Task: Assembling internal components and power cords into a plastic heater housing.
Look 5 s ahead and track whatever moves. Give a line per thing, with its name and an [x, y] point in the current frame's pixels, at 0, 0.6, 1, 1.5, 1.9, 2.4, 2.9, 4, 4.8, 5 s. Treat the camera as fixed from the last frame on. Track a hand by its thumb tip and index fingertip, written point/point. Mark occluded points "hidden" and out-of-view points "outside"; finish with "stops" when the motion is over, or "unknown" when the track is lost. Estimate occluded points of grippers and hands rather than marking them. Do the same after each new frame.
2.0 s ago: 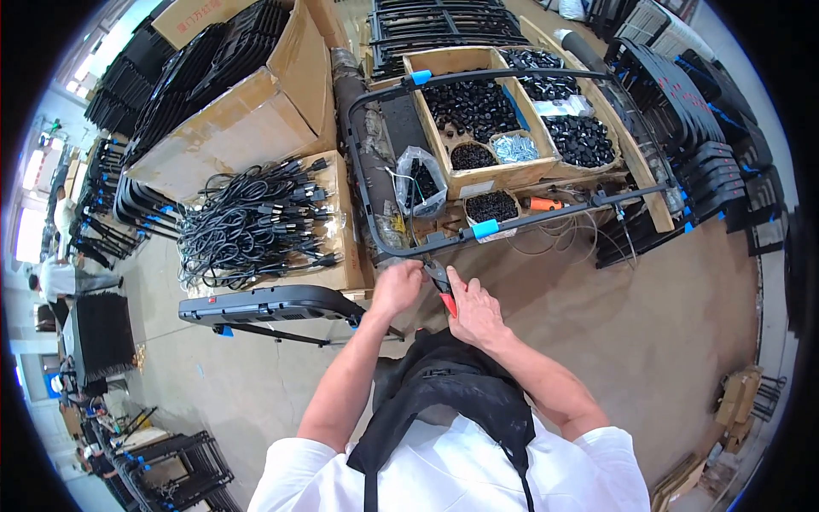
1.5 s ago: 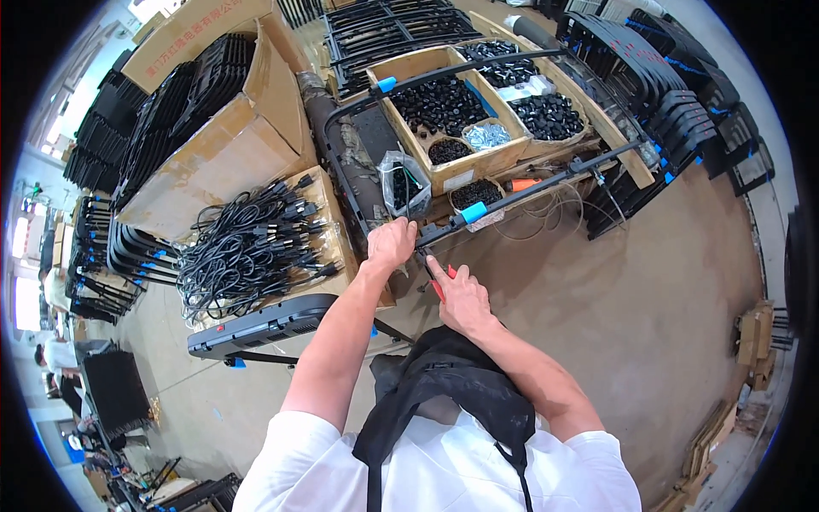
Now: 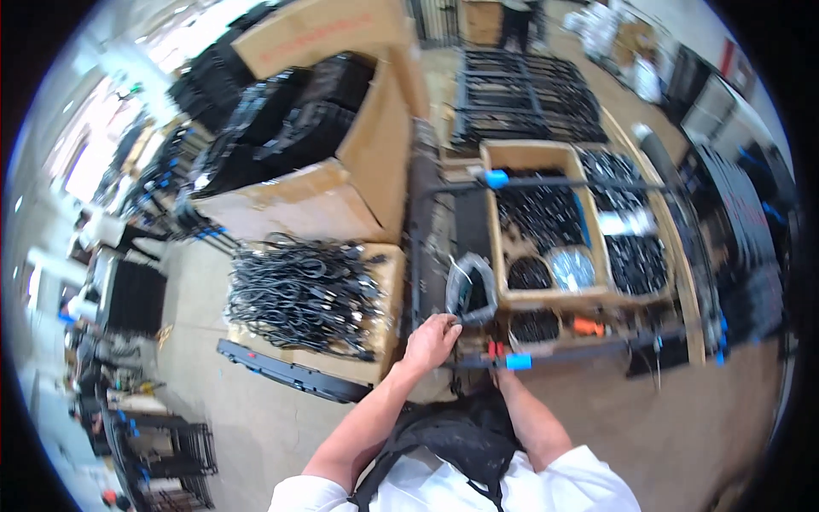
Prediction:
black vented plastic housing cover: [250, 125] [227, 135] [185, 90] [445, 228] [436, 270] [437, 276] [421, 271] stops
left hand: [458, 328]/[454, 320] [224, 176]/[208, 174] [168, 162]/[160, 177] [431, 303]/[427, 289] [394, 346]/[397, 331] [421, 349]/[405, 334] [499, 391]/[499, 388] [509, 315]/[517, 310] [517, 314]/[527, 316] [524, 327]/[533, 331]
right hand: [482, 351]/[488, 344] [519, 383]/[515, 382] [554, 333]/[545, 325] [465, 256]/[461, 255] [459, 283]/[453, 278] [450, 295]/[451, 295] [579, 370]/[575, 378] [534, 329]/[531, 322] [573, 321]/[565, 328] [571, 315]/[566, 324]

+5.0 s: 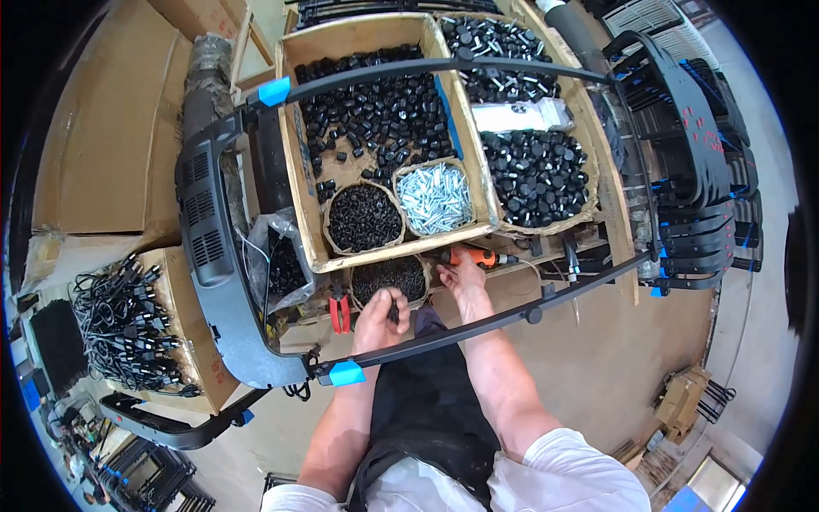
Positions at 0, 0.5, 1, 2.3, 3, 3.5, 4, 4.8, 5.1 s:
orange pneumatic screwdriver: [473, 256] [522, 324] [526, 415] [134, 319] [134, 297] [136, 293] [170, 357] [336, 465] [318, 452]
handful of small black screws: [393, 312] [392, 395] [369, 380] [241, 291] [265, 293] [270, 310] [276, 328] [361, 397] [349, 399]
left hand: [385, 292]/[399, 294] [400, 374]/[414, 377] [357, 351]/[366, 340] [217, 271]/[229, 262] [245, 271]/[256, 263] [248, 269]/[263, 265] [246, 304]/[264, 297] [334, 383]/[349, 375] [284, 374]/[290, 355]
right hand: [462, 247]/[457, 255] [512, 318]/[507, 303] [473, 373]/[481, 326] [187, 305]/[164, 264] [178, 285]/[160, 252] [177, 280]/[164, 257] [219, 330]/[190, 283] [362, 415]/[328, 391] [344, 407]/[312, 382]

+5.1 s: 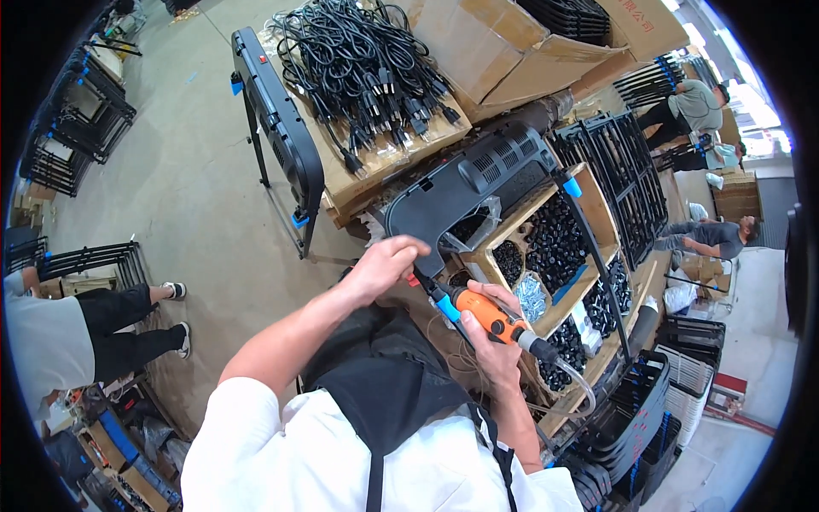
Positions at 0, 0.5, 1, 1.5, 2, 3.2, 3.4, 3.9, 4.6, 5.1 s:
orange pneumatic screwdriver: [491, 317] [466, 310] [461, 304] [481, 304] [473, 298] [442, 275] [435, 270] [443, 269] [467, 218] [447, 199]
handful of small black screws: [413, 314] [401, 300] [389, 286] [393, 292] [399, 288] hidden hidden hidden [409, 238] [402, 251]
left hand: [417, 255]/[428, 253] [427, 253]/[435, 251] [401, 257]/[410, 271] [402, 267]/[413, 273] [407, 264]/[417, 267] [404, 270]/[416, 280] [405, 275]/[414, 280] [392, 251]/[400, 263] [410, 210]/[427, 219] [406, 231]/[418, 235]
right hand: [465, 316]/[485, 288] [441, 308]/[457, 279] [437, 305]/[448, 281] [454, 306]/[472, 273] [446, 301]/[464, 267] [419, 275]/[431, 245] [413, 271]/[421, 244] [418, 272]/[429, 242] [438, 223]/[456, 189] [419, 205]/[428, 179]

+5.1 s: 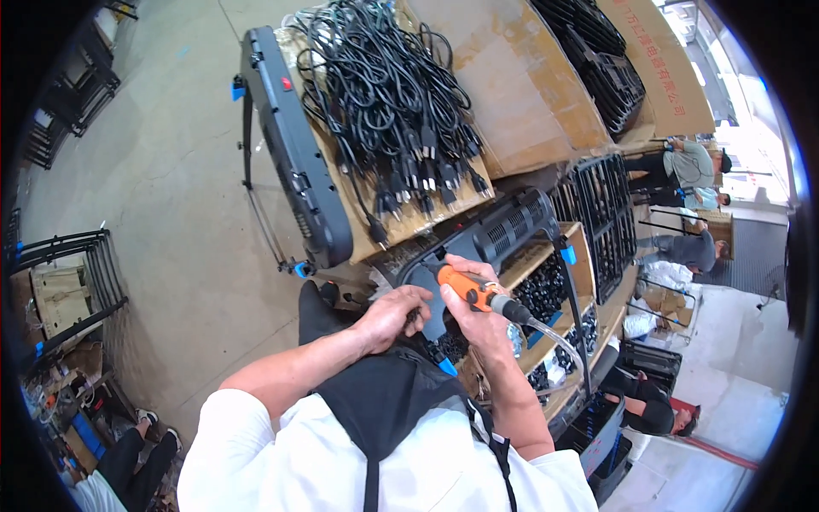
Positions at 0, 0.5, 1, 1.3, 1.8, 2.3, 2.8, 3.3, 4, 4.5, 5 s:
orange pneumatic screwdriver: [473, 289] [474, 281] [540, 311] [571, 319] [602, 278] [612, 252] [603, 250] [600, 244] [596, 244] [611, 252] [613, 247]
handful of small black screws: [413, 315] [437, 299] [459, 284] [492, 291] [519, 289] [523, 289] [525, 280] [527, 276] [530, 271] [537, 259] [540, 244]
left hand: [420, 297]/[430, 300] [426, 287]/[433, 290] [464, 255]/[475, 266] [501, 264]/[510, 275] [520, 264]/[529, 279] [534, 270]/[537, 281] [537, 266]/[536, 270] [541, 251]/[541, 251] [541, 255]/[542, 258] [545, 237]/[548, 247] [545, 221]/[550, 228]
right hand: [446, 289]/[459, 265] [453, 288]/[463, 258] [517, 314]/[539, 282] [551, 318]/[571, 292] [589, 274]/[601, 257] [601, 246]/[610, 235] [591, 246]/[599, 235] [590, 242]/[595, 230] [586, 245]/[588, 233] [600, 246]/[607, 232] [602, 244]/[609, 228]

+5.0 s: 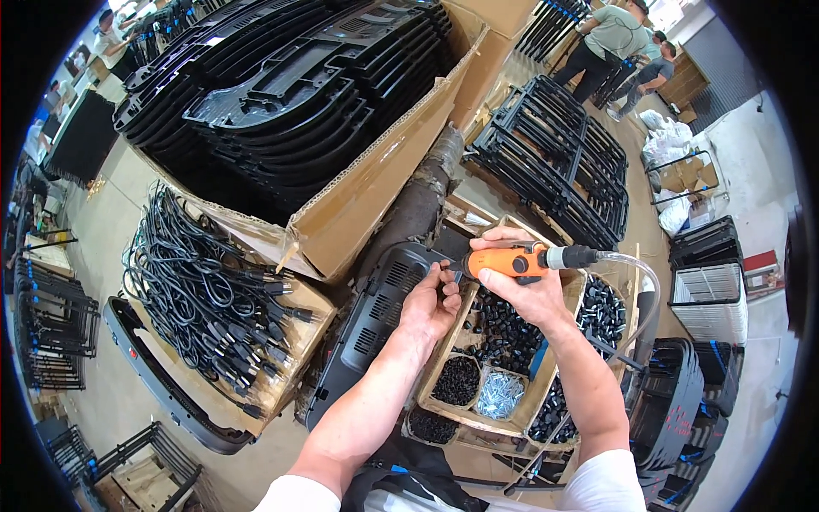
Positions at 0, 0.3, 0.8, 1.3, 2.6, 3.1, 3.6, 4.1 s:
orange pneumatic screwdriver: [509, 261] [501, 256] [479, 229] [465, 227] [449, 263] [414, 247] [414, 239] [409, 244]
handful of small black screws: [443, 293] [440, 289] [447, 320] [436, 330] [403, 298] [422, 349] [408, 397] [400, 398]
left hand: [432, 263]/[444, 265] [427, 257]/[442, 261] [439, 294]/[451, 303] [438, 303]/[449, 300] [387, 271]/[403, 272] [409, 326]/[428, 329] [404, 377]/[416, 378] [394, 379]/[407, 380]
right hand: [484, 274]/[490, 237] [476, 270]/[480, 232] [454, 247]/[460, 213] [445, 249]/[445, 225] [423, 285]/[423, 242] [390, 269]/[391, 241] [391, 263]/[391, 236] [392, 271]/[385, 247]

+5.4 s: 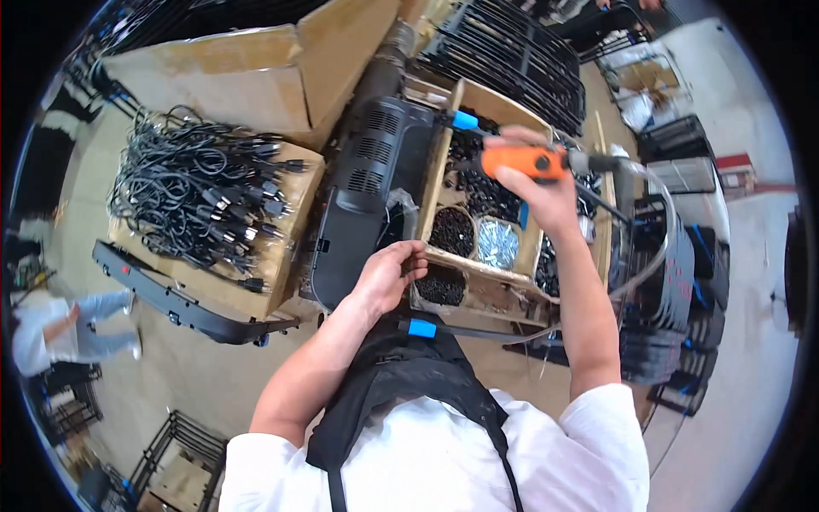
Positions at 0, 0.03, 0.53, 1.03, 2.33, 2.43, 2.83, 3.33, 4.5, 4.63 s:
orange pneumatic screwdriver: [527, 163] [549, 186] [609, 338] [587, 292] [522, 209] stops
left hand: [412, 243]/[424, 246] [420, 247]/[432, 251] [459, 289]/[453, 288] [468, 198]/[457, 190] [469, 238]/[475, 240] [466, 242]/[472, 242] [459, 244]/[464, 244] [450, 241]/[455, 246] [429, 232]/[445, 238] [420, 235]/[437, 241]
right hand: [499, 163]/[503, 127] [518, 187]/[525, 151] [598, 334]/[614, 312] [575, 292]/[585, 271] [504, 254]/[504, 251] [504, 252]/[504, 251] [509, 246]/[510, 244] [472, 246]/[474, 243] [458, 232]/[450, 228] [439, 249]/[433, 234]

